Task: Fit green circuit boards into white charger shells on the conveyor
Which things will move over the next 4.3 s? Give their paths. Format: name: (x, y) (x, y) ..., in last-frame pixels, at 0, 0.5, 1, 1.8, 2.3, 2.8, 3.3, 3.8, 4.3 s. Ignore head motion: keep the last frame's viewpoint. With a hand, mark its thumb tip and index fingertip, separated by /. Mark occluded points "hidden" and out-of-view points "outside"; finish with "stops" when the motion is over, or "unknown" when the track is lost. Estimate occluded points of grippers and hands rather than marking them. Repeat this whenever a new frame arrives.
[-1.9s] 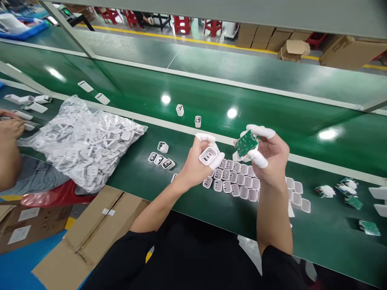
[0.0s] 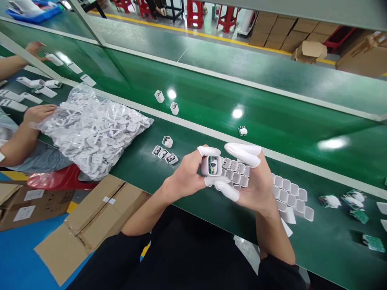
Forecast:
white charger shell: (212, 165) (215, 168) (232, 161) (263, 165) (266, 168) (233, 119) (215, 110) (201, 108) (201, 108)
green circuit board: (242, 130) (242, 130) (242, 130) (242, 130) (242, 130) (242, 130) (242, 130) (187, 105) (233, 152)
left hand: (226, 181)/(219, 157) (225, 199)/(221, 161) (230, 171)/(219, 158) (228, 162)/(216, 157) (228, 162)/(215, 157) (217, 123)/(221, 116) (204, 124)/(209, 115) (186, 114)/(182, 110) (227, 165)/(237, 143)
right hand: (213, 183)/(230, 150) (212, 183)/(219, 156) (223, 159)/(222, 155) (224, 151)/(221, 152) (225, 152)/(220, 152) (344, 148)/(285, 128) (333, 143)/(282, 133) (319, 143)/(280, 134) (238, 159)/(233, 148)

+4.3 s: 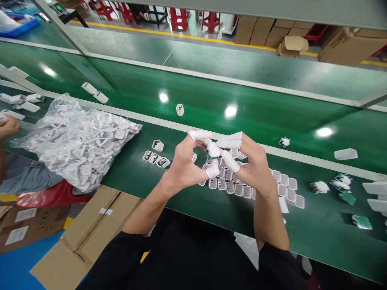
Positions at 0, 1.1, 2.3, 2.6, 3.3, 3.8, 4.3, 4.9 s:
green circuit board: (213, 149) (303, 131) (223, 165) (223, 166) (218, 157) hidden hidden hidden
white charger shell: (234, 153) hidden (206, 158) (206, 159) (208, 158) (217, 159) (215, 146) (220, 155)
right hand: (221, 155)/(213, 145) (329, 130)/(303, 113) (218, 182)/(229, 155) (219, 181)/(227, 155) (213, 173)/(216, 146) (215, 173)/(222, 148) (219, 151)/(226, 133) (224, 154)/(215, 146)

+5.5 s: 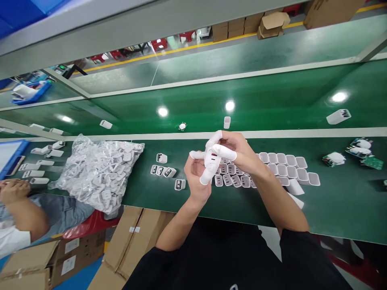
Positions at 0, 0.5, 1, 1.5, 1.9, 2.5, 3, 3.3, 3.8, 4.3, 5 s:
white charger shell: (212, 158) (208, 157) (205, 154) (201, 157) (191, 160) hidden (118, 126) (111, 122) stops
green circuit board: (182, 126) (182, 126) (182, 126) (182, 126) (182, 126) (182, 126) (182, 126) (159, 124) (124, 121) (121, 118) (198, 146)
white charger shell: (227, 122) (227, 122) (227, 122) (227, 122) (227, 122) (227, 122) (227, 122) (227, 122) hidden hidden (184, 149)
left hand: (215, 165)/(207, 160) (210, 164)/(203, 157) (214, 154)/(206, 146) (209, 156)/(205, 150) (210, 157)/(201, 153) (189, 143)/(179, 138) (165, 121)/(159, 118) (142, 120)/(136, 117) (163, 125)/(160, 121) (163, 125)/(164, 120) (195, 152)/(186, 142)
right hand: (207, 151)/(210, 152) (203, 151)/(206, 151) (205, 145)/(208, 144) (203, 144)/(207, 147) (199, 146)/(204, 148) (208, 138)/(207, 134) (214, 134)/(212, 133) (216, 134)/(214, 132) (217, 131)/(215, 130) (216, 135)/(212, 130) (196, 153)/(188, 133)

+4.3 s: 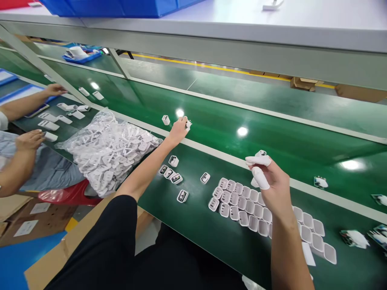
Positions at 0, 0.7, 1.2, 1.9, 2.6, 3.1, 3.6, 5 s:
green circuit board: (188, 124) (225, 168) (236, 166) (224, 190) (219, 192) (219, 191) (218, 190) hidden
white charger shell: hidden (221, 170) (214, 175) (214, 183) (214, 182) (214, 181) (215, 181) (235, 187)
left hand: (188, 130)/(190, 126) (220, 174)/(220, 162) (220, 179)/(209, 169) (213, 194)/(218, 172) (216, 197)/(219, 172) (217, 197)/(219, 171) (219, 199)/(220, 170) (234, 194)/(222, 179)
right hand: (250, 167)/(246, 160) (222, 176)/(225, 155) (239, 165)/(231, 153) (224, 204)/(231, 176) (218, 204)/(225, 179) (218, 203)/(225, 179) (217, 199)/(221, 177) (239, 186)/(230, 175)

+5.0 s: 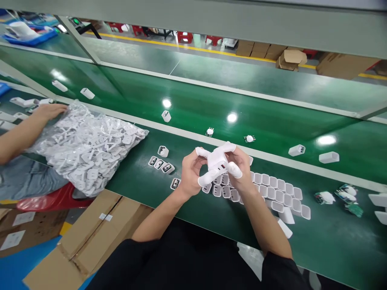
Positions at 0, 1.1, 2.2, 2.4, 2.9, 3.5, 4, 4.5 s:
white charger shell: (216, 162) (209, 121) (188, 117) stops
green circuit board: (209, 131) hidden (189, 147) (189, 147) (189, 147) (189, 147) hidden hidden
green circuit board: (250, 139) (250, 139) (218, 128) (238, 132) (351, 137) outside (311, 175) (268, 169)
white charger shell: (329, 157) (329, 157) (329, 157) (329, 157) (329, 157) (314, 137) (292, 168) (262, 161)
left hand: (221, 174)/(211, 162) (206, 128)/(208, 121) (189, 150)/(187, 145) (192, 142)/(189, 136) (255, 137)/(257, 134) (269, 146)/(279, 136) (237, 176)/(245, 149) (227, 171)/(239, 151)
right hand: (225, 165)/(218, 156) (267, 135)/(245, 132) (218, 134)/(215, 127) (235, 136)/(233, 126) (317, 139)/(330, 127) (312, 153)/(339, 131) (259, 196)/(292, 161) (241, 185)/(266, 161)

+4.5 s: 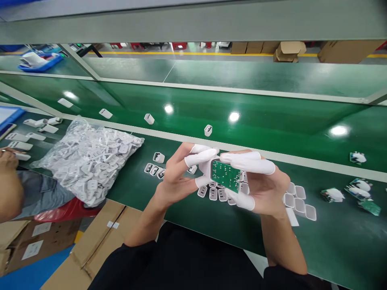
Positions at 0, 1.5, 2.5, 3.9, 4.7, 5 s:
green circuit board: (226, 175) (209, 151) (225, 172) hidden hidden hidden
white charger shell: (207, 168) (207, 162) (221, 191) (215, 181) (227, 165) (231, 166)
left hand: (212, 175)/(213, 154) (219, 169)/(205, 142) (213, 207)/(216, 161) (214, 209)/(211, 165) (224, 173)/(218, 154) (232, 179)/(221, 157)
right hand: (222, 189)/(236, 164) (218, 171)/(214, 153) (220, 195)/(234, 171) (215, 193)/(222, 168) (231, 165)/(225, 155) (225, 175)/(227, 157)

